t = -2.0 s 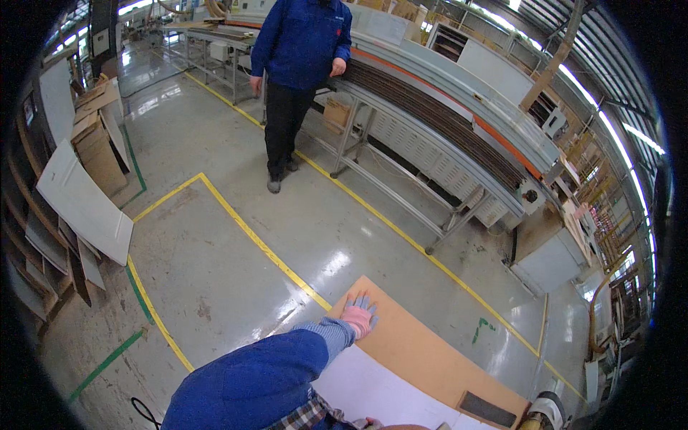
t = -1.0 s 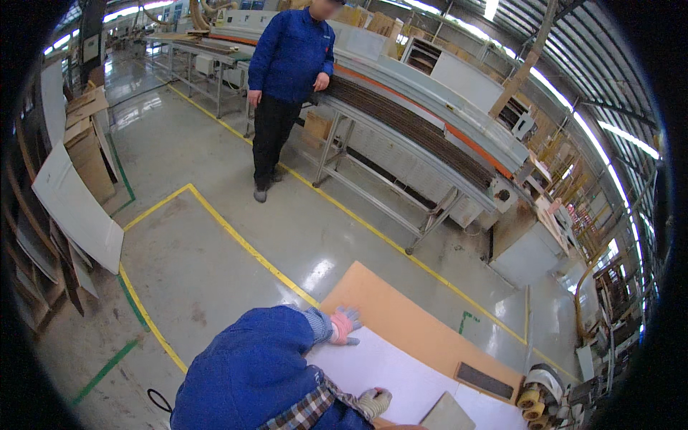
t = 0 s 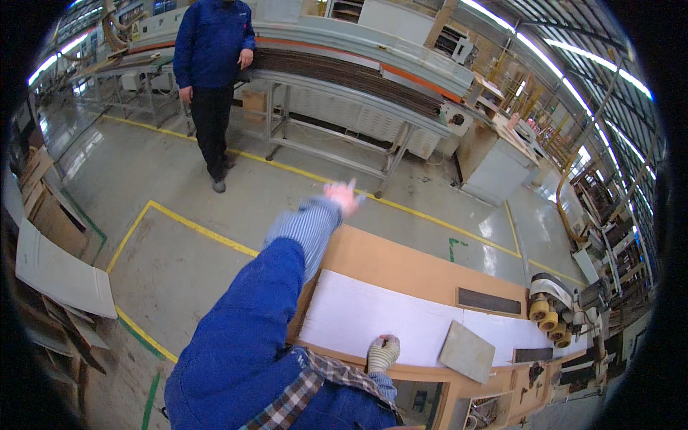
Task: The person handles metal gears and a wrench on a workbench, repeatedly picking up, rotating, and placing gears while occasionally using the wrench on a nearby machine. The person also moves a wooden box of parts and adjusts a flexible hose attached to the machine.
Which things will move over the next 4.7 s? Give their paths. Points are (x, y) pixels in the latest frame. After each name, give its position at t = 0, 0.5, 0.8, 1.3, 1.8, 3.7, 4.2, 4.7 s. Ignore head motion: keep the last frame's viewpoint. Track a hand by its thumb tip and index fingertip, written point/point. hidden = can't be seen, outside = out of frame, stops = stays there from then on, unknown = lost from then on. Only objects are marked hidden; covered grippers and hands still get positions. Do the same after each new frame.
left hand: (364, 196)/(351, 179) (375, 137)/(375, 120) (372, 131)/(371, 115) (366, 210)/(365, 193) (350, 342)/(354, 324) (471, 410)/(471, 402) (465, 412)/(465, 407) (485, 402)/(485, 396)
right hand: (382, 340)/(383, 339) (380, 343)/(381, 343) (379, 347)/(381, 346) (379, 347)/(380, 347) (378, 341)/(380, 341) outside (520, 400)/(520, 400) (523, 350)/(525, 350)

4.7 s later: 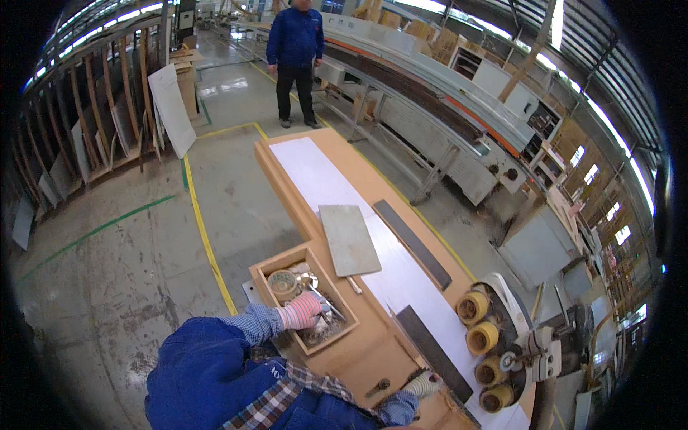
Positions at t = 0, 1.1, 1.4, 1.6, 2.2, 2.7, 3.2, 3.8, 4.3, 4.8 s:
silver open-end wrench: (320, 300) (319, 335) (319, 334) (320, 336) (323, 333) (382, 343) (397, 386) (405, 375) (407, 368) (417, 400)
left hand: (316, 319)/(322, 311) (317, 341)/(315, 333) (319, 341)/(315, 334) (317, 341)/(316, 335) (325, 338)/(324, 333) (390, 345)/(395, 345) (381, 391)/(382, 384) (392, 376)/(391, 367) (407, 360)/(385, 356) (387, 405)/(380, 402)
right hand: (430, 373)/(434, 376) (422, 374)/(431, 369) (428, 374)/(432, 376) (428, 372)/(429, 376) (415, 375)/(433, 373) (363, 355)/(355, 356) (398, 386)/(386, 378) (404, 371)/(396, 372) (413, 367)/(402, 363) (415, 404)/(409, 407)

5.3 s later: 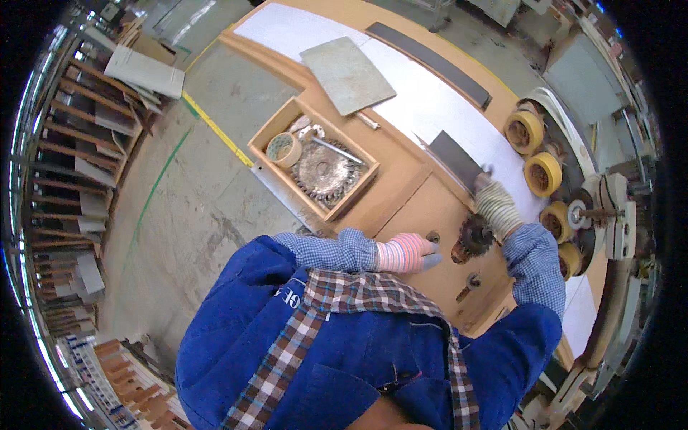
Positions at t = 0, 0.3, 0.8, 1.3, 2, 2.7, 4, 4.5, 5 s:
silver open-end wrench: (485, 185) (461, 214) (449, 196) (421, 196) (392, 192) stops
left hand: (433, 259)/(427, 255) (429, 245)/(424, 242) (425, 233)/(419, 224) (408, 219)/(404, 198) (394, 205)/(391, 198) (391, 206)/(389, 198) (387, 207)/(383, 200) stops
right hand: (481, 200)/(480, 191) (458, 257)/(458, 249) (451, 193)/(444, 196) (423, 196)/(422, 205) (491, 228)/(501, 224) (489, 233)/(498, 222) (487, 239)/(494, 225) (484, 234)/(495, 226) (484, 229)/(493, 228)

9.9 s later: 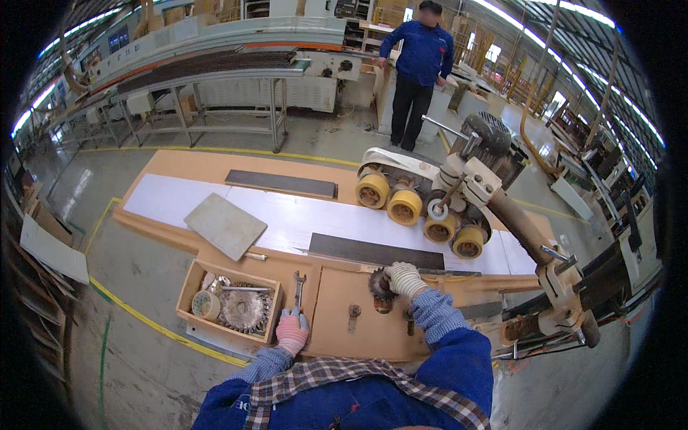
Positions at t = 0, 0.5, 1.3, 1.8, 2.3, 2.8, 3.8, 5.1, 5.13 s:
left hand: (302, 316)/(297, 310) (302, 317)/(297, 311) (301, 317)/(296, 309) (301, 316)/(299, 309) (301, 316)/(299, 309) (301, 317)/(297, 309) (305, 317)/(302, 310) (263, 313)/(253, 309) (261, 318)/(250, 310)
right hand: (385, 281)/(390, 273) (388, 283)/(392, 272) (392, 282)/(401, 271) (391, 281)/(399, 270) (394, 280)/(398, 268) (389, 279)/(397, 267) (393, 276)/(394, 268) stops

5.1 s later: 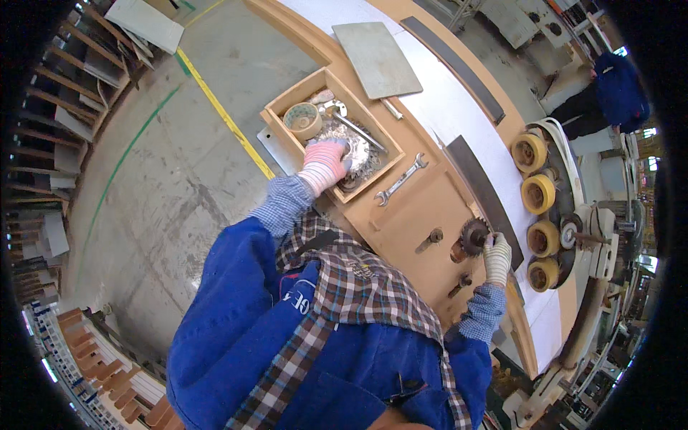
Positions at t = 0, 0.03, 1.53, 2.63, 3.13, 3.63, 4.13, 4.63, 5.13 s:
large silver circular saw blade: (346, 150) (347, 150) (280, 135) (397, 192) (413, 216) (402, 200) (410, 200) stops
left hand: (359, 169)/(351, 158) (352, 172)/(346, 156) (243, 125)/(271, 117) (387, 220)/(394, 186) (406, 247)/(417, 221) (397, 231)/(406, 211) (398, 230)/(404, 206) (393, 224)/(390, 196) (474, 223)/(457, 215)
right hand: (489, 236)/(494, 237) (488, 236)/(492, 237) (432, 197)/(435, 188) (480, 234)/(495, 240) (496, 228)/(508, 223) (458, 238)/(489, 239) (453, 235)/(495, 240) (454, 236)/(492, 240) (474, 236)/(477, 245)

